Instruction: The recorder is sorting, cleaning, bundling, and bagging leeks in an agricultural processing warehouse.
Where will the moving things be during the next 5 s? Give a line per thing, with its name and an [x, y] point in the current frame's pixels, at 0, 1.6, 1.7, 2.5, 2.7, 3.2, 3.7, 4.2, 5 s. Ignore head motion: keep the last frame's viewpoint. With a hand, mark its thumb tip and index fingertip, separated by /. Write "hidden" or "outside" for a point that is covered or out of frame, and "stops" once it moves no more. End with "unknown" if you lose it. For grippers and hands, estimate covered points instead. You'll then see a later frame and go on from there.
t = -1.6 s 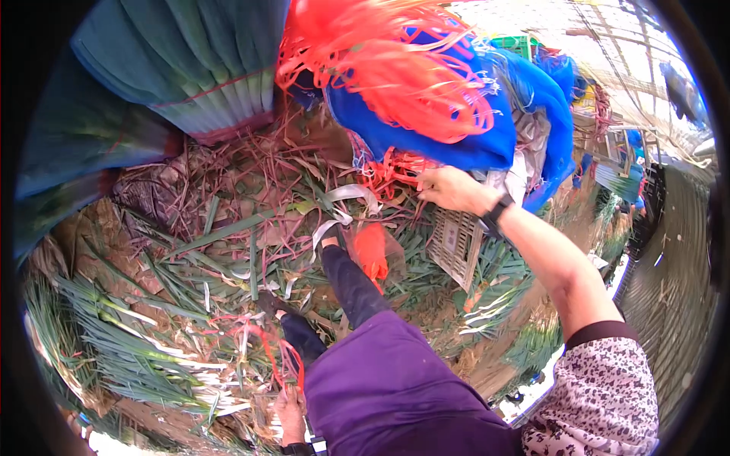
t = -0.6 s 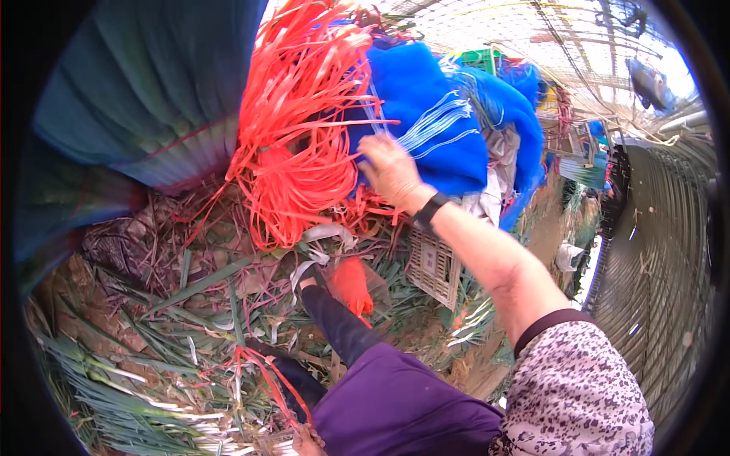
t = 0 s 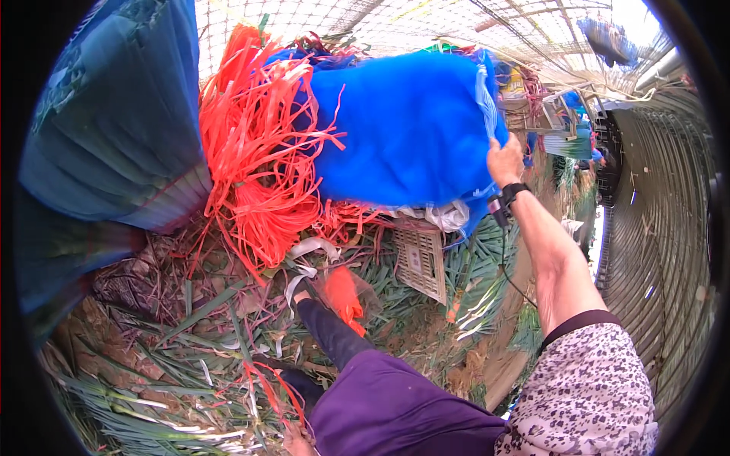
small bunch of red plastic ties: [271, 388] [275, 450] [275, 447] [278, 392] [288, 447] [297, 436] hidden hidden hidden
blue mesh bag: [411, 125] [259, 375] [260, 385] [282, 422] [277, 410] [271, 379] [253, 343] [235, 401] [222, 371]
orange-red plastic bag: [341, 294] [341, 294] [341, 294] [347, 297] [352, 302] [343, 364] [279, 391] [268, 413] [259, 408]
left hand: [290, 422]/[303, 422] outside/[280, 446] outside/[278, 452] outside [306, 454]/[309, 454] [317, 441]/[309, 437] [296, 437]/[284, 420] outside [307, 443]/[292, 440]
right hand: [493, 138]/[511, 135] outside outside [363, 305]/[367, 304] [368, 312]/[375, 314] [372, 405]/[377, 406] [358, 415]/[360, 411] [482, 179]/[498, 175] [498, 180]/[493, 176]

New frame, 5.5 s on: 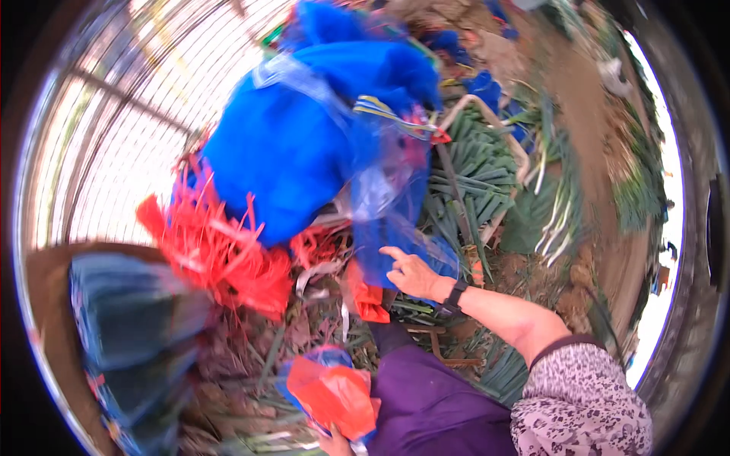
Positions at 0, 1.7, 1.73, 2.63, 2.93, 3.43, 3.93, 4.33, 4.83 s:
small bunch of red plastic ties: hidden hidden hidden outside [379, 452] [377, 437] [351, 434] [341, 442] [341, 442]
blue mesh bag: [314, 370] [333, 432] [337, 436] [322, 451] [347, 444] stops
orange-red plastic bag: [333, 396] [308, 454] outside outside [328, 450] stops
blue mesh bag: [394, 228] [302, 450] [306, 452] [282, 447] [301, 442] stops
left hand: [330, 420]/[317, 414] outside outside outside outside outside [468, 437]/[471, 438] [473, 445]/[474, 444] [476, 452]/[477, 452]
right hand: [394, 271]/[388, 256] outside outside outside outside outside outside outside outside

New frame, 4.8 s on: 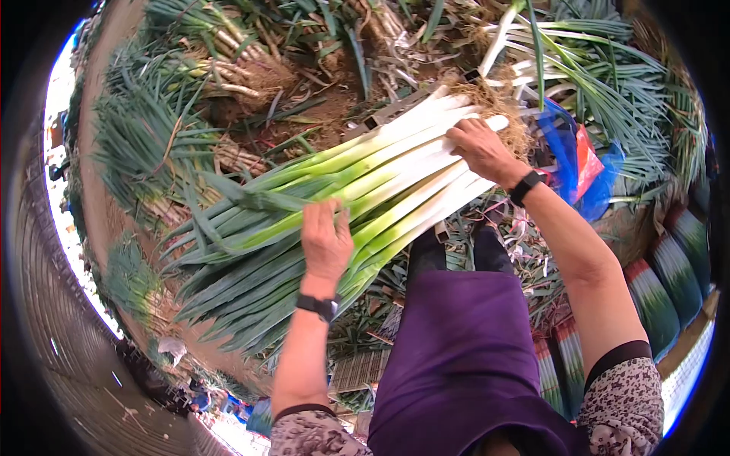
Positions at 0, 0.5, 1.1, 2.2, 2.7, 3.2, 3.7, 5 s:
long leek with green leaves: [359, 188] [375, 205] [407, 228] [531, 223] [567, 149] [605, 117] [612, 142] [611, 189]
left hand: [346, 209]/[338, 200] [322, 221]/[330, 213] [347, 227]/[360, 215] [582, 253]/[578, 228] [642, 219]/[641, 196] [657, 227]/[665, 210] [665, 205]/[670, 193] [689, 184]/[671, 187]
right hand: [456, 151]/[453, 141] [485, 186]/[483, 174] [514, 241]/[519, 221] [586, 297]/[588, 299] [569, 316]/[578, 308] [586, 323]/[596, 313] [586, 339]/[600, 329] [590, 329]/[590, 334]

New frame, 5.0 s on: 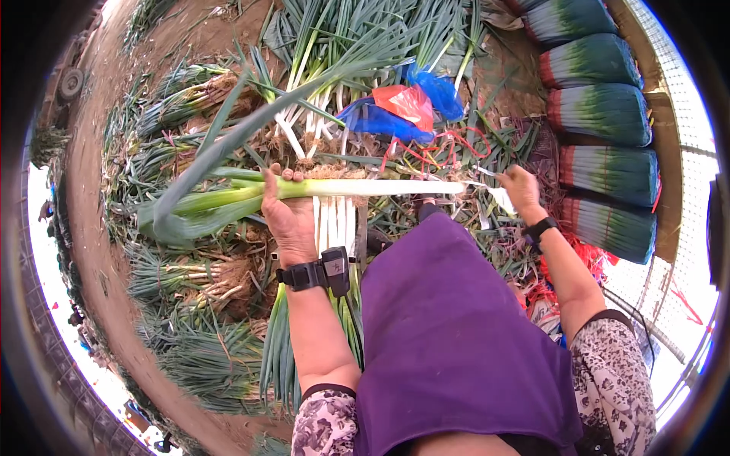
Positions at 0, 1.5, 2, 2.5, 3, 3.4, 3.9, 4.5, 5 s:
long leek with green leaves: [302, 188] [315, 213] [303, 220] [303, 232] [303, 235] [299, 246] [302, 252] [315, 255] [310, 255]
left hand: [263, 172]/[279, 170] [255, 204]/[277, 212] [250, 211]/[273, 213] [253, 224]/[274, 222] [240, 229]/[262, 227] [227, 243]/[249, 237] [218, 257]/[252, 232] [229, 253]/[267, 231] [224, 248]/[258, 230]
right hand: [495, 181]/[504, 182] [371, 206]/[372, 204] [363, 224]/[361, 212] [389, 208]/[392, 210] [425, 212]/[427, 199] [450, 212]/[451, 208] [393, 244]/[386, 235] [404, 246]/[405, 247] [438, 227]/[443, 226]

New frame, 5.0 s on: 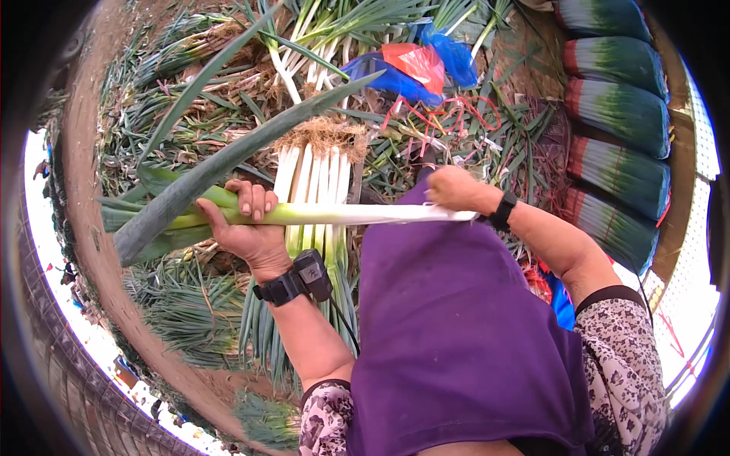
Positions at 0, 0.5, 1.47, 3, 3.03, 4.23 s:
long leek with green leaves: [291, 213] [264, 189] [259, 195] [261, 208] [261, 209] [284, 234]
left hand: [195, 204]/[233, 183] [216, 184]/[224, 176] [198, 198]/[213, 203] [200, 205]/[217, 215] [201, 205]/[218, 215] [215, 249]/[235, 252]
right hand: [437, 194]/[442, 194] [361, 182]/[359, 163] [471, 170]/[474, 159] [401, 179]/[408, 173] [396, 181]/[402, 175] [466, 140]/[469, 138]

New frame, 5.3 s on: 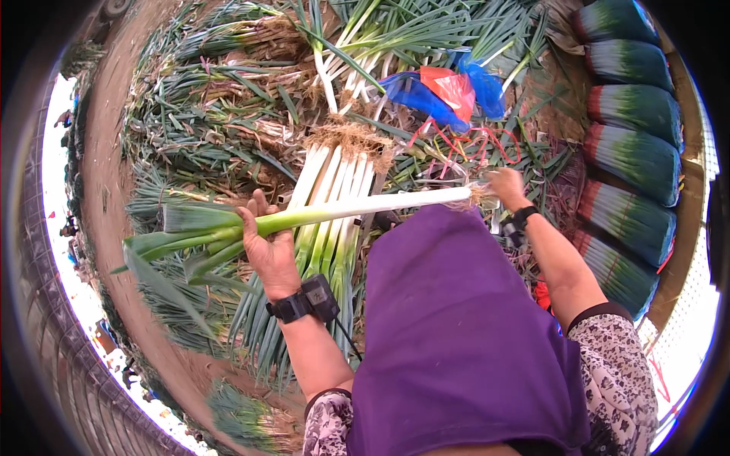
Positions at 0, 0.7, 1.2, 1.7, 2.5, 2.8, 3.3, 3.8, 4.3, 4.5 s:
long leek with green leaves: [291, 218] [303, 211] [308, 213] [302, 204] [284, 202] [281, 198] [298, 204] [291, 216] [293, 221] [295, 222]
left hand: [239, 213]/[250, 208] [252, 210]/[267, 213] [258, 206]/[272, 210] [256, 196]/[269, 206] [248, 189]/[258, 201] [229, 197]/[244, 205] [246, 197]/[259, 207] [242, 211]/[255, 221] [244, 211]/[257, 222] [249, 210]/[261, 222]
right hand: [486, 188]/[487, 180] [399, 189]/[403, 182] [399, 193]/[399, 192] [432, 154]/[433, 147] [386, 154]/[389, 162] [445, 127]/[446, 126] [385, 193]/[383, 176] [457, 172]/[458, 170] [455, 190]/[462, 185] [452, 190]/[459, 191]

